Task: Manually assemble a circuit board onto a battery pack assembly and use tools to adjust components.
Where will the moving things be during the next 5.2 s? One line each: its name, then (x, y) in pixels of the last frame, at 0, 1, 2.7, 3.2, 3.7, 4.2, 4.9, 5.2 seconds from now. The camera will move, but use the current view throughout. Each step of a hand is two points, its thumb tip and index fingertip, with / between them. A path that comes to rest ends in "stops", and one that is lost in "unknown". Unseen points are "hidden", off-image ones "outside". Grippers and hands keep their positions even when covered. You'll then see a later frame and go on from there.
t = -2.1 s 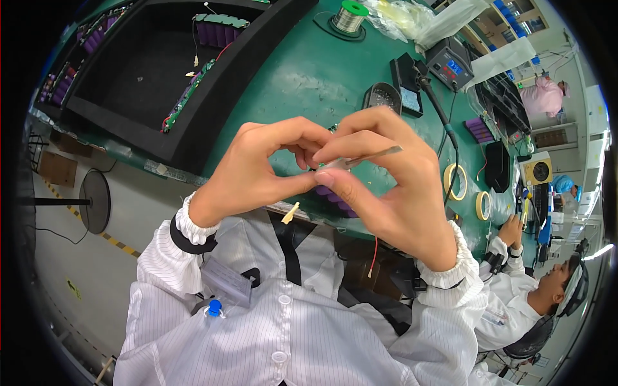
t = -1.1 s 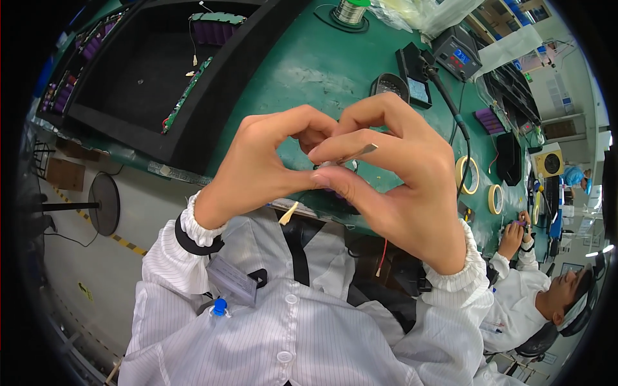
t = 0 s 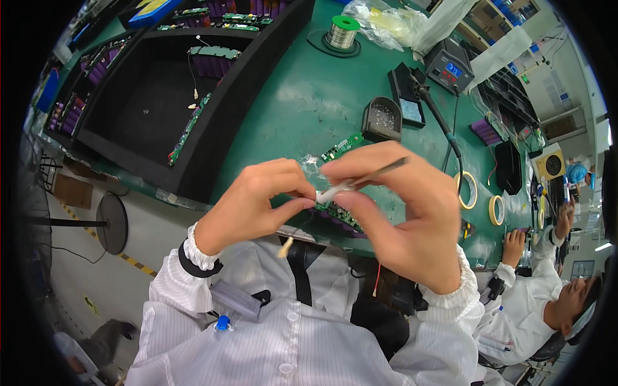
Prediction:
small white-handled screwdriver: (355, 181) (403, 226) (394, 234) (395, 236) (394, 232) (391, 235) (389, 237) (417, 228)
long green circuit board with ports: (338, 211) (352, 213) (352, 214) (351, 216) (352, 211) (351, 217) stops
left hand: (307, 206)/(310, 194) (304, 205)/(307, 198) (298, 197)/(307, 191) (305, 199)/(313, 190) (307, 194)/(309, 188) (303, 199)/(309, 193) (288, 173)/(287, 166) (256, 231)/(244, 232)
right hand: (347, 195)/(334, 174) (365, 243)/(373, 215) (354, 237)/(369, 221) (355, 239)/(369, 223) (354, 237)/(369, 220) (352, 239)/(366, 223) (347, 243)/(363, 218) (374, 248)/(401, 193)

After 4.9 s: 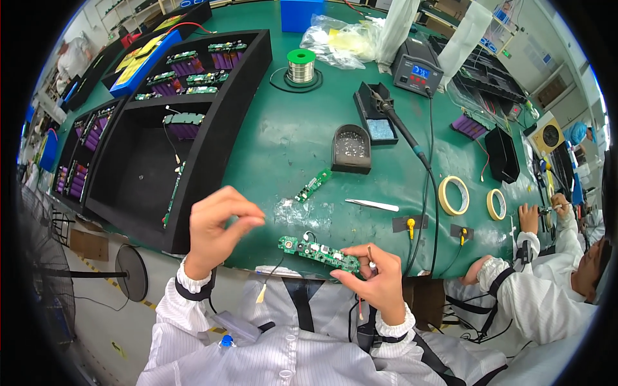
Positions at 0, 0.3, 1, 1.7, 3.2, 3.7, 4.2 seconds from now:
small white-handled screwdriver: (372, 262) (395, 251) (350, 229) stops
long green circuit board with ports: (321, 254) (321, 251) (321, 251) (321, 251) (321, 251) (321, 257) (306, 227)
small narrow green circuit board: (313, 185) (313, 185) (313, 185) (313, 185) (313, 185) (313, 185) (319, 160)
left hand: (261, 222)/(258, 216) (230, 278)/(223, 279) (311, 324)/(326, 324) (306, 291)/(341, 290) (306, 272)/(325, 228) (303, 264)/(313, 245) (309, 244)/(315, 220)
right hand: (333, 273)/(345, 249) (355, 277)/(377, 219) (326, 335)/(328, 313) (341, 317)/(337, 303) (529, 139)/(526, 138) (329, 176)/(314, 162) (328, 172)/(320, 155)

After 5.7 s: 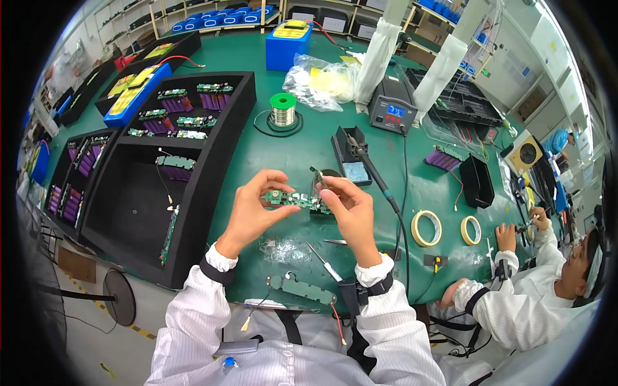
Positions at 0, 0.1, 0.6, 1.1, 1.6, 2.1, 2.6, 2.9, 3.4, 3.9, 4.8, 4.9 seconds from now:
long green circuit board with ports: (295, 200) (296, 194) (294, 181) (289, 181) (294, 199) (306, 200) (300, 189) stops
small narrow green circuit board: (319, 180) (320, 178) (329, 177) (327, 186) (314, 210) (315, 209) (326, 187) (314, 196) (311, 200) stops
left hand: (296, 208)/(287, 178) (297, 203)/(286, 175) (292, 189)/(289, 170) (290, 189)/(288, 157) (287, 185)/(293, 167) (298, 191)/(302, 167) (295, 187)/(294, 155) (295, 195)/(293, 161) (295, 196)/(292, 165) (297, 197)/(293, 166) (292, 183)/(291, 160) (293, 183)/(291, 161)
right hand: (321, 194)/(320, 178) (323, 193)/(321, 177) (328, 189)/(327, 177) (321, 200)/(325, 181) (320, 209)/(311, 201) (316, 212)/(311, 204) (323, 208)/(325, 186) (314, 209)/(317, 189) (311, 209)/(313, 190) (309, 213)/(313, 190) (316, 204)/(310, 190) (316, 204)/(310, 190)

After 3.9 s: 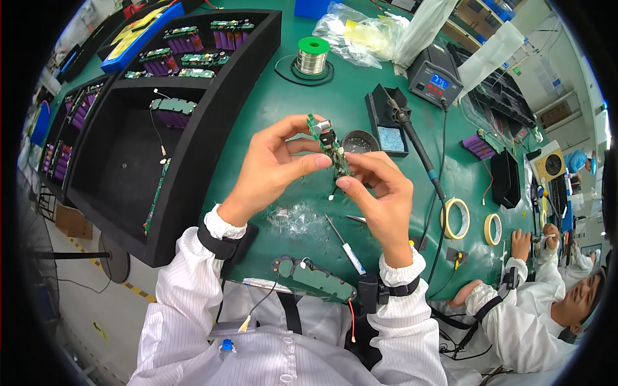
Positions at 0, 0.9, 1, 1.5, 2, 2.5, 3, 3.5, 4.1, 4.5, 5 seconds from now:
long green circuit board with ports: (330, 150) (329, 147) (329, 148) (328, 149) (334, 154) (333, 156) (331, 148) (328, 144) (343, 147) (336, 145) (331, 151)
small narrow green circuit board: (339, 166) (336, 162) (336, 162) (334, 164) (331, 166) (330, 165) (337, 163) (337, 161) (350, 159) (341, 159) (339, 161)
left hand: (324, 161)/(323, 121) (321, 142)/(320, 114) (321, 143)/(321, 115) (321, 141)/(320, 114) (325, 133)/(321, 113) (321, 135)/(317, 113) (324, 149)/(320, 113) (325, 155)/(322, 112) (331, 161)/(330, 113) (330, 153)/(325, 110) (318, 147)/(315, 123)
right hand: (336, 184)/(345, 155) (347, 173)/(340, 155) (346, 174)/(341, 155) (344, 174)/(339, 156) (346, 169)/(340, 156) (343, 170)/(337, 156) (347, 173)/(345, 156) (347, 177)/(345, 153) (353, 182)/(352, 157) (346, 179)/(344, 153) (344, 179)/(359, 160)

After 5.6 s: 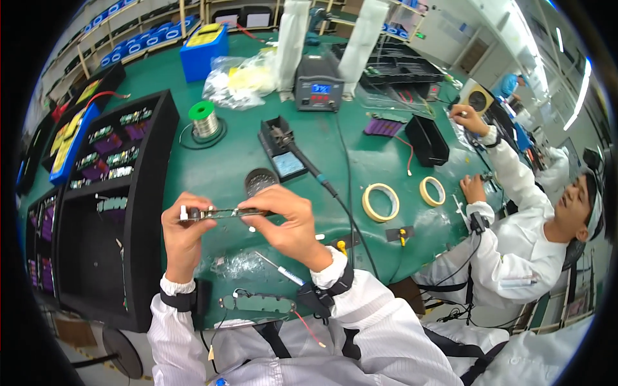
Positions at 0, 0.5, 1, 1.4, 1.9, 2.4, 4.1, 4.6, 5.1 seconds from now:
long green circuit board with ports: (224, 212) (229, 237) (433, 92) (428, 91) (448, 91) (432, 59) hidden hidden hidden
small narrow green circuit board: (230, 216) (235, 241) hidden hidden hidden hidden hidden hidden hidden
black plastic compartment tray: (398, 69) (398, 69) (398, 69) (398, 69) (398, 69) (398, 69) (394, 64) (402, 62) (436, 62)
left hand: (218, 225)/(207, 209) (223, 243)/(213, 222) (212, 259)/(201, 220) (203, 293)/(198, 280) (202, 298)/(205, 291) (203, 301)/(207, 291) (200, 313)/(201, 303) (201, 310)/(201, 300) (204, 302)/(206, 294)
right hand: (245, 218)/(244, 204) (256, 260)/(245, 233) (452, 97)/(446, 99) (442, 93)/(439, 93) (460, 81)/(461, 81) (436, 57)/(436, 57) (392, 88)/(388, 75) (400, 78)/(396, 76) (429, 78)/(423, 73)

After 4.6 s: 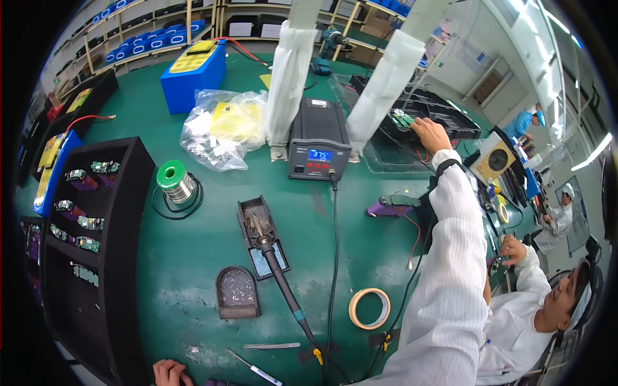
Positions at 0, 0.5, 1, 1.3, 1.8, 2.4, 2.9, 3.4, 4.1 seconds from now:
purple battery pack with wires: (220, 383) (220, 383) (220, 383) (220, 383) (220, 383) (220, 383) (220, 383) (220, 383) outside
black plastic compartment tray: (423, 110) (465, 121) (494, 140) (471, 130) (439, 145) (432, 142) stops
left hand: (180, 373)/(180, 366) (182, 368)/(183, 363) (187, 363)/(186, 359) (187, 364)/(186, 361) (183, 369)/(184, 363) (181, 371)/(183, 365) (183, 369)/(183, 363) (190, 368)/(189, 361) outside/(214, 369)
right hand: (418, 131)/(414, 127) (454, 142)/(448, 135) (483, 162)/(478, 155) (458, 157)/(454, 152) (418, 163)/(417, 161) (411, 157)/(414, 152) (416, 154)/(414, 148) (444, 125)/(441, 120) outside

